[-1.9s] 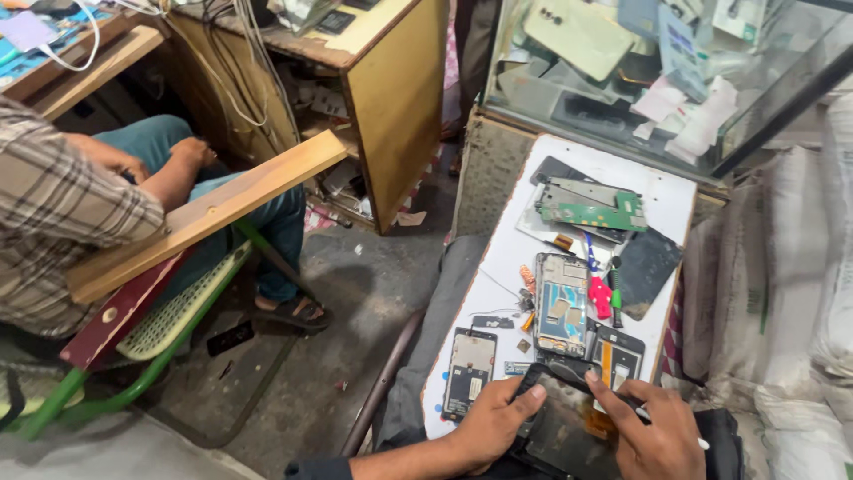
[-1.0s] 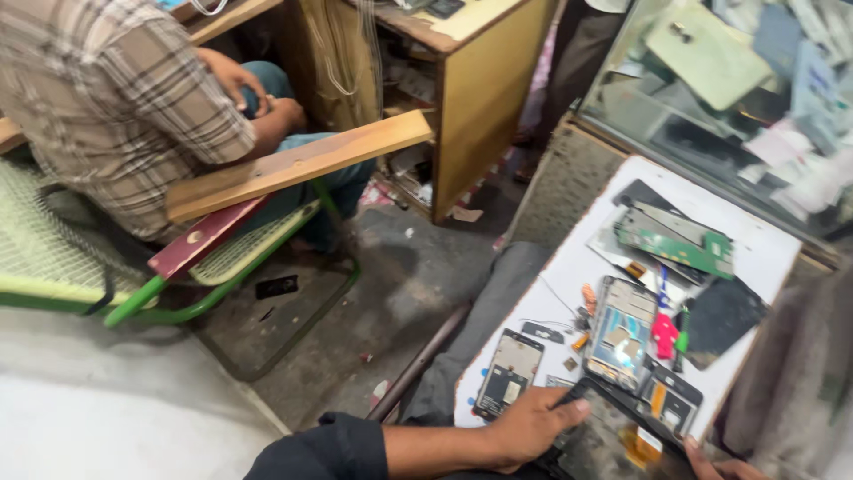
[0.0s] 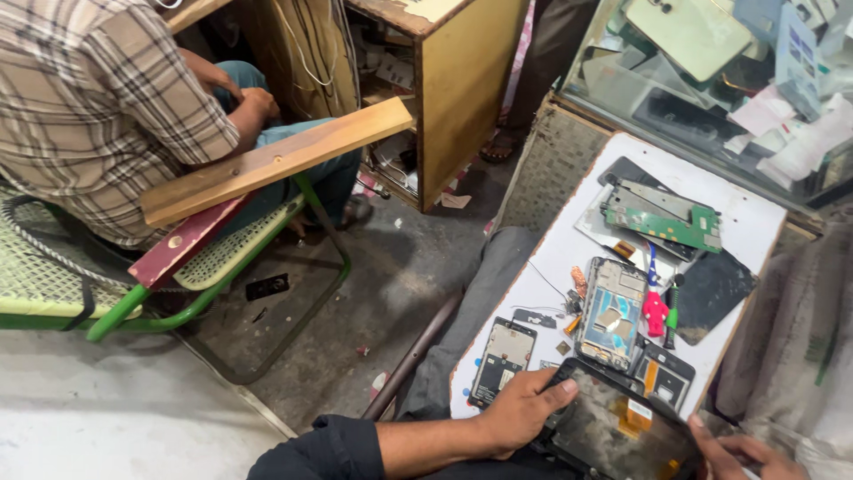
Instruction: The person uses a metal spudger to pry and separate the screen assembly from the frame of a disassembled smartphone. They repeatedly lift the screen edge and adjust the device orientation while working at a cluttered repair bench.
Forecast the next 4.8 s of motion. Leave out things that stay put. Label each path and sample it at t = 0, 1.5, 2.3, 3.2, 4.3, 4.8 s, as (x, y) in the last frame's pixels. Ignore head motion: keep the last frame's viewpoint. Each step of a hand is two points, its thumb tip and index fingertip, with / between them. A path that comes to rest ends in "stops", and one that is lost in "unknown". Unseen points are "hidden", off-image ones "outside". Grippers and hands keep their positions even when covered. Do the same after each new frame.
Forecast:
opened black tablet: (617, 429) (627, 421) (613, 381) (607, 362) (626, 332) (623, 343)
gray and white toothbrush: (740, 456) (757, 465) (809, 473) (753, 452) (693, 440) (715, 443)
left hand: (573, 384)/(587, 396) (578, 373)/(580, 389) (558, 344)/(574, 345) (552, 324)/(563, 321) (556, 340)/(584, 341) (551, 339)/(575, 339)
right hand: (711, 460)/(681, 422) (737, 458)/(717, 413) (785, 455)/(778, 419) (745, 460)/(734, 416) (682, 442)/(670, 406) (704, 449)/(694, 405)

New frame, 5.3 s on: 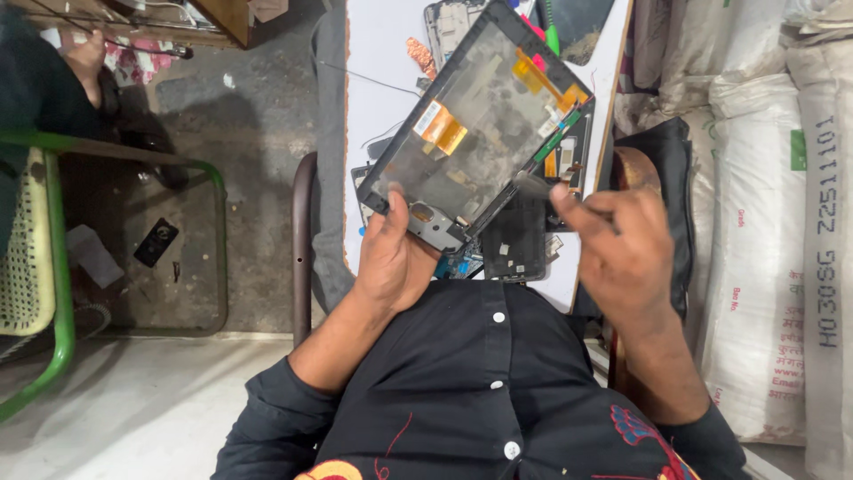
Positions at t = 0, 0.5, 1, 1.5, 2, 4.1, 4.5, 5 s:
opened black tablet: (476, 128) (454, 117) (457, 118) (470, 117) (479, 124) (509, 233) (528, 209) (532, 248)
gray and white toothbrush: (593, 211) (554, 236) (559, 244) (561, 227) (578, 215) hidden (647, 202) (644, 202)
left hand: (392, 196)/(428, 168) (395, 191)/(432, 165) (395, 190)/(441, 168) (397, 193)/(443, 168) (403, 200)/(438, 168) (444, 243)/(454, 214) (447, 252)/(449, 189) (500, 336)/(474, 188)
right hand: (586, 217)/(554, 188) (549, 248)/(512, 218) (559, 260)/(537, 254) (556, 234)/(524, 210) (574, 223)/(530, 209) (593, 185)/(600, 174) (599, 200)/(605, 192) (619, 207)/(594, 191)

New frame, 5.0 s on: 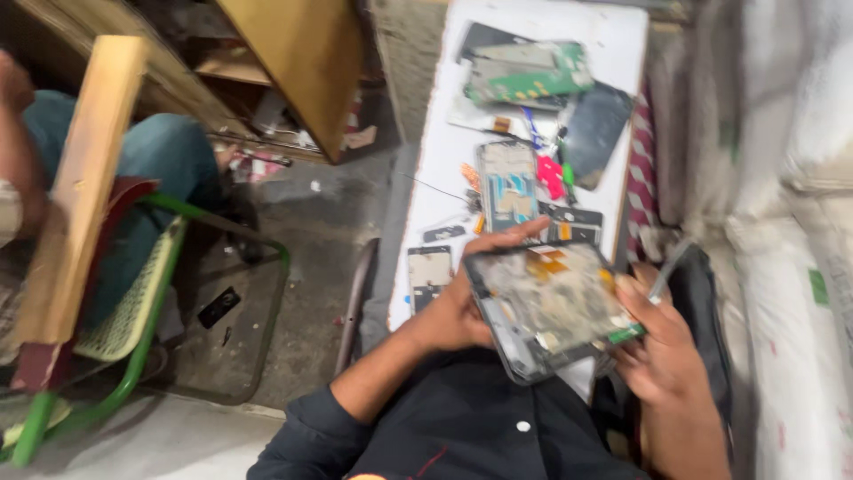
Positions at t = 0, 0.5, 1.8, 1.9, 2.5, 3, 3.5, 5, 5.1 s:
opened black tablet: (553, 307) (546, 241) (518, 240) (516, 248) (477, 289) (466, 283) (479, 282) (487, 289) (489, 289)
gray and white toothbrush: (653, 293) (639, 317) (598, 313) (587, 312) (579, 303) (566, 307) (563, 307) (559, 304) (557, 303)
left hand: (519, 351)/(508, 238) (499, 242)/(495, 216) (477, 241)/(491, 207) (474, 237)/(488, 206) (484, 247)/(514, 235) (477, 257)/(520, 251) (489, 244)/(536, 246) (494, 245)/(548, 259) (461, 247)/(548, 251)
right hand: (631, 294)/(612, 282) (641, 301)/(611, 325) (586, 304)/(566, 305) (582, 304)/(556, 303) (574, 294)/(547, 279) (551, 301)/(536, 285) (550, 303)/(539, 281) (550, 307)/(545, 277) (550, 307)/(545, 276)

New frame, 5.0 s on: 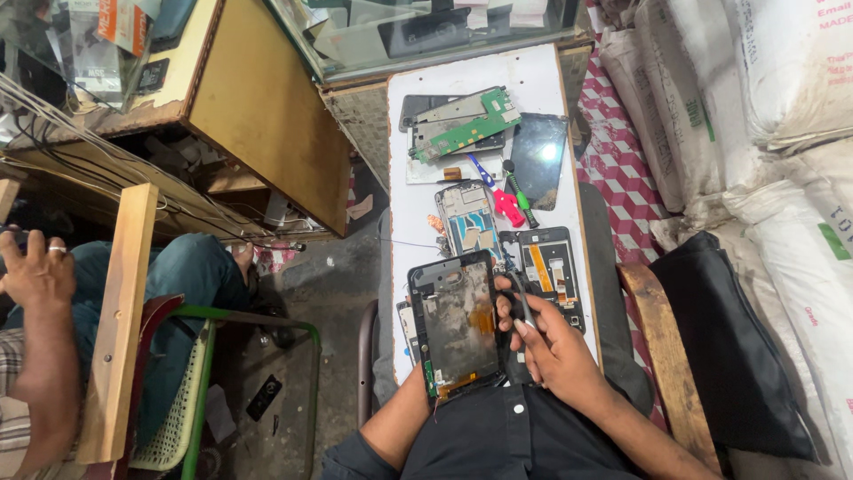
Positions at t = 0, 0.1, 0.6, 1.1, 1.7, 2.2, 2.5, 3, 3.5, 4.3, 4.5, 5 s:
opened black tablet: (457, 324) (456, 324) (457, 324) (457, 323) (463, 326) (458, 331) (452, 337) (466, 353) (484, 353) (481, 351) (476, 344) (478, 342)
gray and white toothbrush: (530, 323) (529, 321) (530, 321) (529, 321) (537, 321) (526, 316) (524, 313) (531, 309) (528, 315) (543, 305) (547, 307) (550, 309)
left hand: (454, 282)/(506, 283) (421, 292)/(501, 276) (444, 283)/(504, 276) (456, 285)/(503, 277) (464, 298)/(512, 275) (388, 307)/(477, 259) (396, 312)/(474, 255) (418, 347)/(481, 279) (434, 336)/(503, 304) (432, 349)/(500, 287) (427, 347)/(494, 288) (424, 331)/(494, 280)
right hand: (521, 327)/(513, 299) (521, 327)/(513, 298) (521, 328)/(516, 298) (521, 328)/(518, 298) (526, 330)/(522, 291) (510, 327)/(497, 288) (513, 318)/(499, 279) (522, 314)/(508, 277) (527, 319)/(509, 287) (533, 318)/(517, 285) (541, 316)/(517, 283) (545, 309)/(529, 280)

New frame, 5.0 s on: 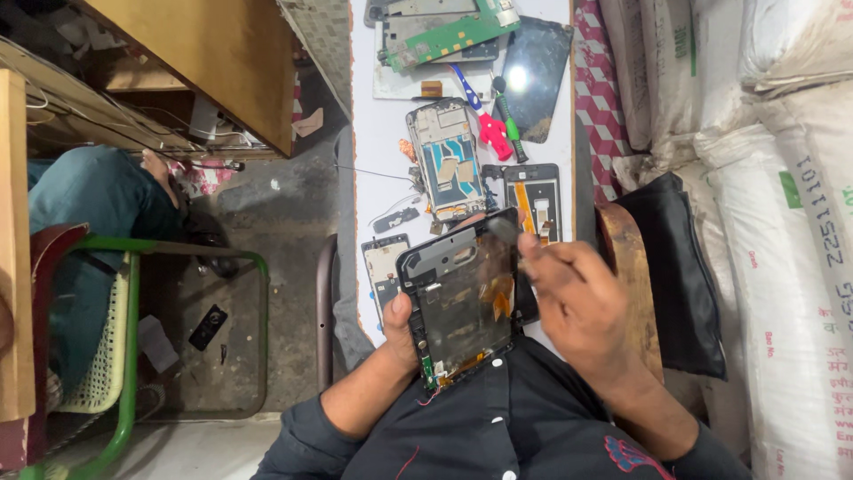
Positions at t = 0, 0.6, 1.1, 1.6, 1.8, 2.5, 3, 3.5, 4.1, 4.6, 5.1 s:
opened black tablet: (461, 301) (457, 295) (456, 300) (458, 303) (458, 308) (456, 300) (457, 298) (454, 300) (452, 297) (458, 292) (439, 284)
gray and white toothbrush: (544, 264) (579, 248) (573, 250) (575, 256) (577, 258) (567, 251) (555, 262) (557, 255) (558, 256) (549, 265) (543, 260)
left hand: (401, 294)/(477, 227) (392, 277)/(489, 226) (401, 287)/(482, 237) (404, 304)/(481, 239) (401, 301)/(484, 231) (398, 291)/(484, 228) (397, 285)/(476, 247) (393, 288)/(472, 246) (388, 285)/(461, 249) (391, 275)/(463, 250) (368, 259)/(460, 219)
right hand: (536, 262)/(525, 230) (554, 250)/(547, 225) (569, 259)/(544, 230) (598, 274)/(554, 243) (615, 282)/(561, 253) (595, 267)/(557, 248) (564, 282)/(527, 257) (552, 269)/(532, 236) (550, 266)/(537, 235) (534, 274)/(518, 243) (535, 269)/(519, 253)

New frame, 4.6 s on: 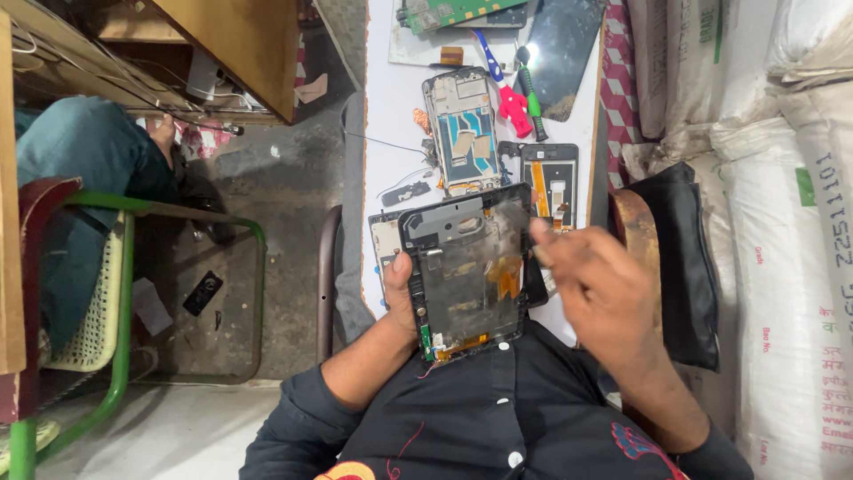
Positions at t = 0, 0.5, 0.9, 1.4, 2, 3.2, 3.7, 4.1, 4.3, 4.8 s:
opened black tablet: (467, 273) (451, 263) (412, 225) (392, 217) (409, 223) (572, 189) (585, 187) stops
gray and white toothbrush: (566, 249) (559, 244) (547, 267) (541, 297) (461, 287) (613, 239) (617, 243) (619, 235) stops
left hand: (399, 252)/(473, 231) (379, 233)/(475, 198) (329, 198)/(428, 147) (305, 199)/(401, 136) (342, 215)/(394, 131) (484, 242)/(501, 217) (484, 265)/(485, 236) (486, 259)/(479, 244) (488, 259)/(483, 245) (495, 263)/(492, 242)
right hand: (549, 258)/(536, 225) (548, 253)/(534, 236) (540, 282)/(522, 255) (535, 303)/(518, 283) (455, 303)/(424, 280) (573, 248)/(564, 219) (572, 242)/(571, 213) stops

